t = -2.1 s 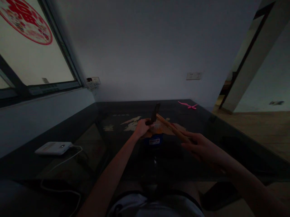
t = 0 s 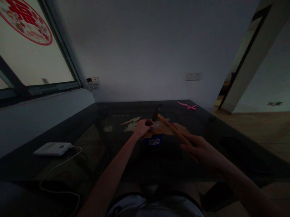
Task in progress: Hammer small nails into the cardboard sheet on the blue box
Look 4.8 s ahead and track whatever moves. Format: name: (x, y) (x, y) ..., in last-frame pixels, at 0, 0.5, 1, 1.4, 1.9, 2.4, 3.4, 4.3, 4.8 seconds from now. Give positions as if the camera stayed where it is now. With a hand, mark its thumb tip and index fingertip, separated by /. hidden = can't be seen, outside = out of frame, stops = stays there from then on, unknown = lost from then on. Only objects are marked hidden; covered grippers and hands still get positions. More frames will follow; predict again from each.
hammer with wooden handle: (175, 130) (205, 125) (217, 147) (204, 153) (203, 149) (199, 148) (194, 142) (177, 127) (178, 125)
left hand: (153, 126)/(153, 125) (148, 121)/(148, 118) (158, 146)/(160, 145) (155, 150)/(155, 150) (155, 150)/(155, 150) (160, 153)/(160, 152) (155, 124)/(155, 124) stops
right hand: (180, 146)/(175, 135) (217, 155)/(205, 139) (220, 178)/(206, 157) (211, 185)/(195, 165) (207, 179)/(198, 163) (204, 176)/(195, 158) (201, 171)/(195, 156) (187, 140)/(177, 127) (188, 140)/(178, 126)

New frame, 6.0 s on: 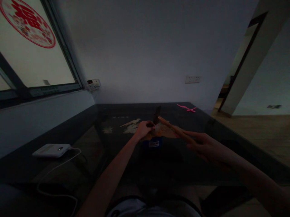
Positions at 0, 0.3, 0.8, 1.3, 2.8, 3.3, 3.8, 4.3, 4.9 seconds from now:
hammer with wooden handle: (177, 131) (176, 132) (176, 132) (179, 130) (176, 133) (177, 133) (200, 129) (209, 152) (198, 153)
left hand: (154, 128)/(155, 126) (155, 128)/(155, 126) (155, 128)/(155, 126) (155, 128)/(155, 126) (154, 128)/(155, 126) (154, 128)/(155, 126) (151, 124)/(153, 121) (154, 152)/(156, 151) (155, 156)/(158, 155)
right hand: (186, 146)/(178, 131) (185, 146)/(177, 132) (186, 147)/(178, 133) (187, 146)/(179, 133) (186, 148)/(178, 135) (185, 148)/(179, 135) (211, 162)/(199, 144) (211, 189)/(195, 167) (205, 187)/(191, 175)

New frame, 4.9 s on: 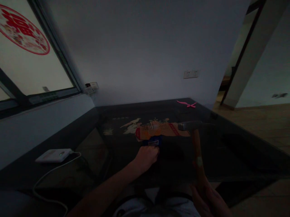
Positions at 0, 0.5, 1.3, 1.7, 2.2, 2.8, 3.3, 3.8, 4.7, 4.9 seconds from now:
hammer with wooden handle: (198, 151) (190, 150) (191, 147) (178, 135) (176, 130) (176, 126) (176, 128) stops
left hand: (155, 156)/(158, 155) (153, 122)/(153, 121) (154, 124)/(154, 124) (154, 125)/(154, 125) (155, 126)/(155, 125) stops
right hand: (205, 185)/(191, 173) (201, 185)/(192, 173) (200, 178)/(191, 168) (188, 162)/(184, 145) (187, 146)/(176, 129) (186, 144)/(177, 127) (187, 146)/(178, 129) (187, 147)/(177, 131) (187, 148)/(180, 133) (186, 149)/(179, 133)

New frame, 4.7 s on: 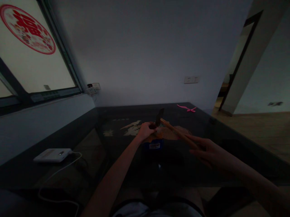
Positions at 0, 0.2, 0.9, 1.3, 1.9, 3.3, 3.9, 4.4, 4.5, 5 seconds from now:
hammer with wooden handle: (179, 134) (178, 133) (179, 130) (179, 130) (178, 130) (179, 132) (186, 137) (189, 140) (189, 140) (187, 143)
left hand: (157, 129)/(156, 128) (156, 129)/(157, 128) (157, 129)/(156, 128) (157, 129)/(156, 128) (157, 129)/(157, 128) (157, 129)/(157, 128) (146, 127)/(146, 125) (147, 129)/(147, 130) stops
right hand: (189, 150)/(182, 136) (188, 151)/(181, 136) (188, 148)/(181, 133) (189, 147)/(181, 131) (188, 146)/(180, 131) (188, 147)/(181, 133) (198, 157)/(193, 142) (203, 163)/(196, 145) (203, 163)/(195, 145) (202, 166)/(194, 149)

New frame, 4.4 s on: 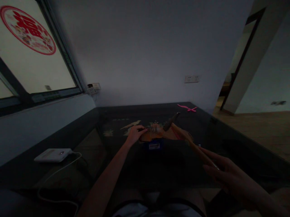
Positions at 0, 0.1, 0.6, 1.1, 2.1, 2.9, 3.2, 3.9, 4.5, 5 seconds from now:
hammer with wooden handle: (188, 141) (189, 141) (187, 144) (186, 145) stops
left hand: (147, 130)/(147, 131) (147, 130)/(147, 131) (146, 130)/(146, 132) (150, 130)/(150, 130) (150, 130)/(149, 129) (146, 129)/(147, 130) (147, 130)/(147, 129) (152, 130)/(151, 127) (154, 129)/(153, 130) (154, 129)/(154, 129)
right hand: (203, 165)/(196, 146) (203, 165)/(195, 146) (202, 167)/(194, 150) (200, 170)/(193, 152) stops

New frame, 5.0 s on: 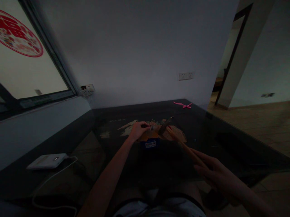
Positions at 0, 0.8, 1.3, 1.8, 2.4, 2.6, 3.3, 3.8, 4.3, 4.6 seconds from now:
hammer with wooden handle: (182, 143) (182, 143) (182, 143) (182, 143) (182, 143) (182, 143) (182, 143) (182, 143) (174, 133) (174, 130)
right hand: (193, 164)/(187, 148) (193, 164)/(188, 148) (194, 165)/(187, 148) (194, 165)/(187, 148) (193, 164)/(188, 148) (193, 164)/(188, 148) (193, 165)/(187, 148) (193, 164)/(186, 148) (184, 150)/(178, 135) (184, 148)/(177, 133)

